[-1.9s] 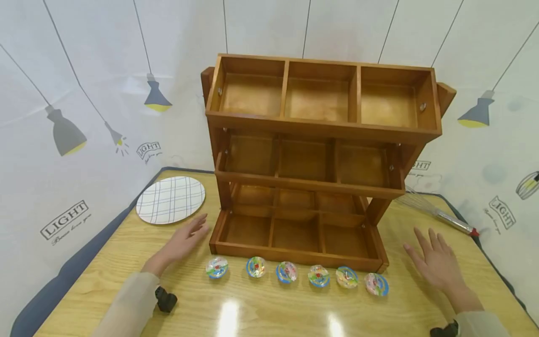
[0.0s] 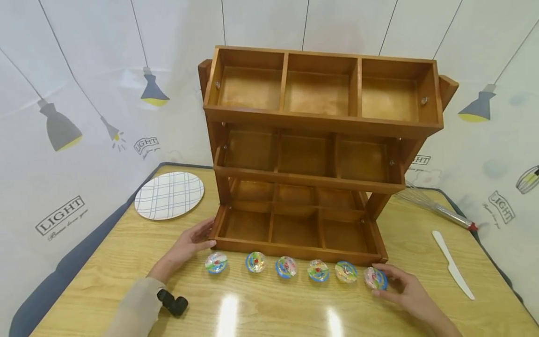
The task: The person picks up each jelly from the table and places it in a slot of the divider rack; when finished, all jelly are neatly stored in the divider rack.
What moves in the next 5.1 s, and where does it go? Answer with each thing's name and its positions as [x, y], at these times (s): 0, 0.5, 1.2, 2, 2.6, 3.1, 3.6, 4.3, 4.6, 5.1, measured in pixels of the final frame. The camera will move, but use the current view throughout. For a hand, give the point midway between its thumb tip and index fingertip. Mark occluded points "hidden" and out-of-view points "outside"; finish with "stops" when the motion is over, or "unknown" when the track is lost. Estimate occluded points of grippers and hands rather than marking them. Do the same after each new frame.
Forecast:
pink and blue lidded jelly cup: [376, 279] [377, 280] [349, 237] [242, 211] [240, 217] stops
right hand: [368, 272] [371, 273] [343, 235] [242, 212] [239, 215] [241, 212] [264, 217] [342, 258] [342, 265] [340, 266]

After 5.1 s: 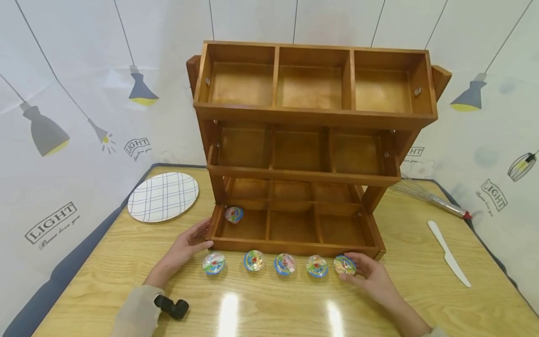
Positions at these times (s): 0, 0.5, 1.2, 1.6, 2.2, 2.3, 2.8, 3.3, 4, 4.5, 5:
yellow lidded jelly cup: [344, 266] [335, 251] [258, 218] [247, 225] [247, 229] stops
green and orange lidded jelly cup: [317, 267] [317, 267] [317, 267] [317, 267] [317, 267] [317, 267] [317, 267] [317, 267] [317, 267] [318, 266] [310, 256]
right hand: [339, 260] [331, 246] [258, 217] [246, 223] [247, 227] [248, 227] [253, 219] [290, 228] [325, 261] [318, 262] [309, 252]

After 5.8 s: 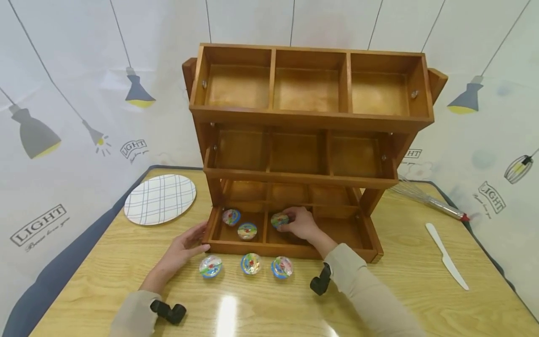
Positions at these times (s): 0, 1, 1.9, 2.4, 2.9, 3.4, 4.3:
pink and blue lidded jelly cup: [282, 268] [282, 268] [282, 268] [282, 268] [282, 268] [289, 248] [290, 234]
right hand: [280, 218] [285, 230] [282, 263] [282, 264] [282, 263] [289, 246] [291, 234]

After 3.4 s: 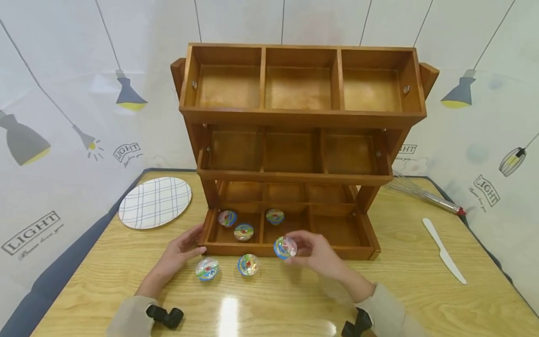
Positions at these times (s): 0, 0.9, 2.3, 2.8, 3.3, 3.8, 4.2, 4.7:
pink and blue lidded jelly cup: [286, 248] [287, 233] stops
yellow and green lidded jelly cup: [248, 265] [248, 265] [248, 265] [246, 267] [255, 260] [323, 214] [324, 220] [321, 218]
right hand: [286, 246] [288, 234] [251, 262] [245, 264] [256, 257] [319, 212] [323, 218] [319, 215]

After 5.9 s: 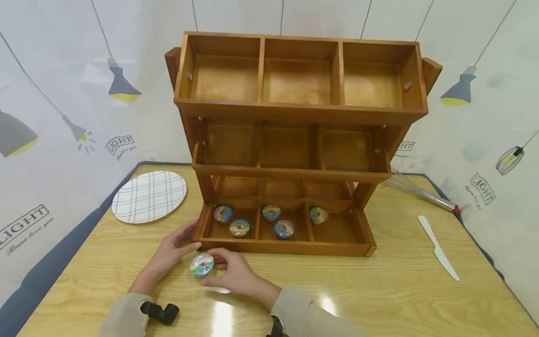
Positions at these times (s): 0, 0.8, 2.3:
white, green and blue lidded jelly cup: [201, 265] [226, 274] [340, 229]
right hand: [208, 263] [227, 269] [336, 225]

